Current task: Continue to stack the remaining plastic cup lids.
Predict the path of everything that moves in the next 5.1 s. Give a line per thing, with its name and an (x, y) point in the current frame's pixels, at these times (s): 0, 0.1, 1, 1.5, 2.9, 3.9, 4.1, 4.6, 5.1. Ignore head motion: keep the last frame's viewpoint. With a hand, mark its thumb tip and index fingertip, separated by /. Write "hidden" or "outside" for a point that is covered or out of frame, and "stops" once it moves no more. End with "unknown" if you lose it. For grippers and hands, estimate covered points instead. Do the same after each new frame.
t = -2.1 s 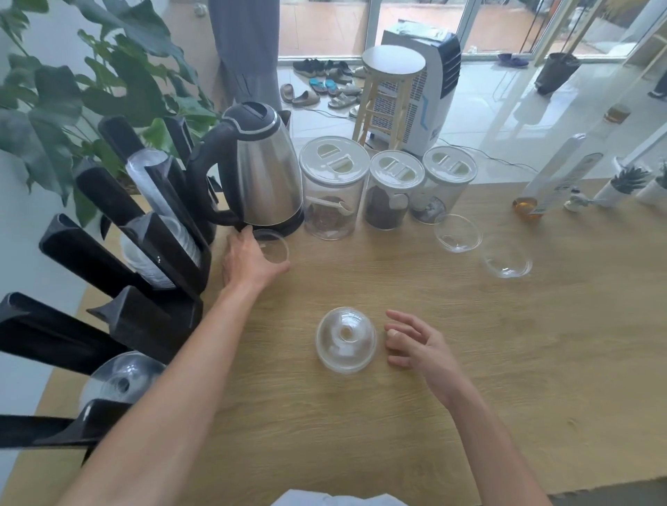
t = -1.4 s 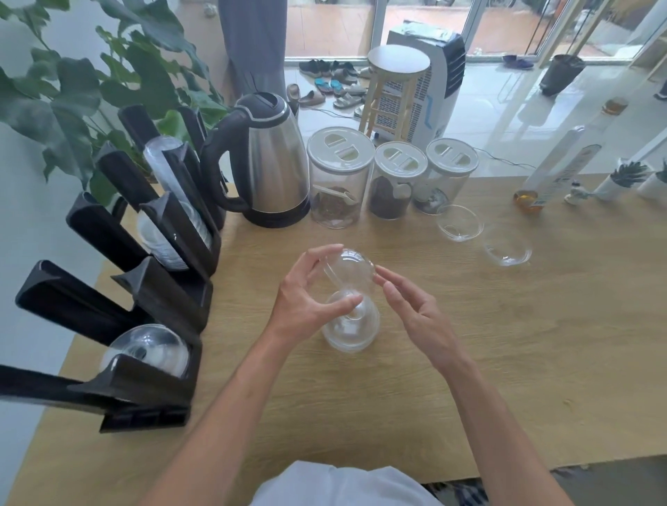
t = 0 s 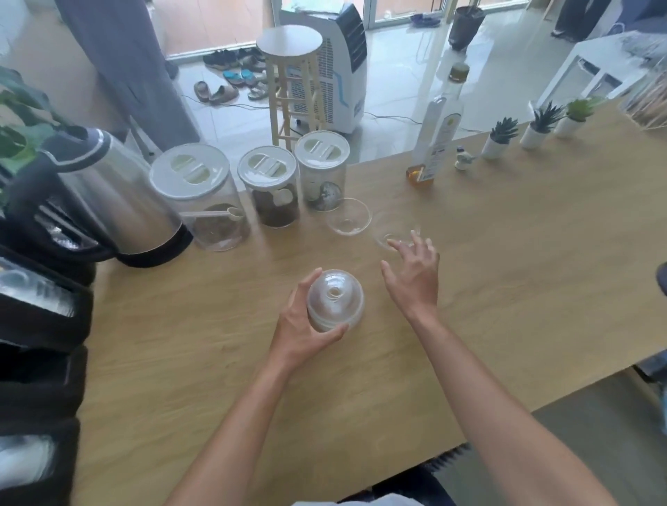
stack of clear dome lids: (335, 299) (340, 296) (355, 295) (346, 292) stops
clear plastic dome lid: (395, 239) (395, 239) (353, 244) hidden hidden hidden hidden hidden hidden
clear plastic dome lid: (348, 217) (348, 217) (348, 217) (348, 217) (339, 276) hidden hidden hidden hidden
left hand: (348, 329)/(322, 271) (354, 325)/(323, 264) (382, 278)/(333, 223) (360, 313)/(334, 261) (355, 305)/(322, 253) (343, 280)/(331, 256) (344, 283)/(331, 257) (347, 282)/(333, 257) (344, 295)/(313, 271)
right hand: (384, 265)/(391, 245) (391, 259)/(393, 237) (382, 240)/(370, 249) (367, 240)/(367, 231) (363, 257)/(362, 256) (344, 287)/(355, 286) (346, 289)/(354, 284) (341, 284)/(346, 284) (352, 277)/(351, 286)

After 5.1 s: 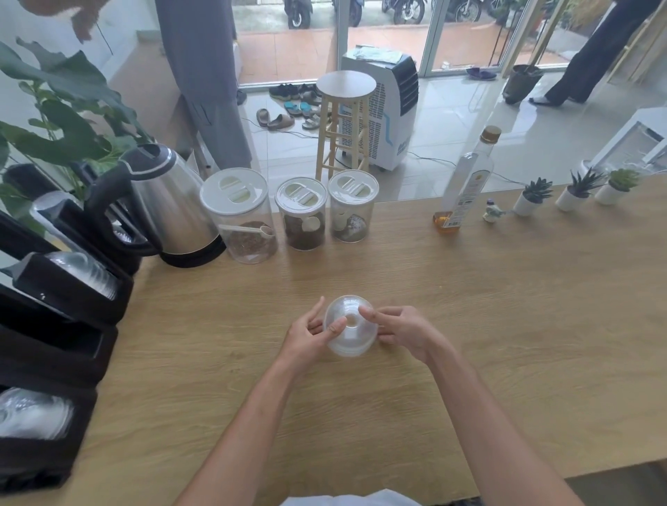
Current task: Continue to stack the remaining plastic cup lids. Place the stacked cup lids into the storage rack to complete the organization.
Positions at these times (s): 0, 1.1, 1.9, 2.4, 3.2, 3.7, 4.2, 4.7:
stack of clear dome lids: (350, 326) (321, 319) outside outside outside outside outside outside
left hand: (349, 325)/(326, 297) (319, 323)/(295, 296) outside outside outside outside outside outside
right hand: (358, 309)/(358, 317) (330, 308)/(336, 298) outside outside outside outside/(34, 393) outside/(20, 405) outside/(16, 404)

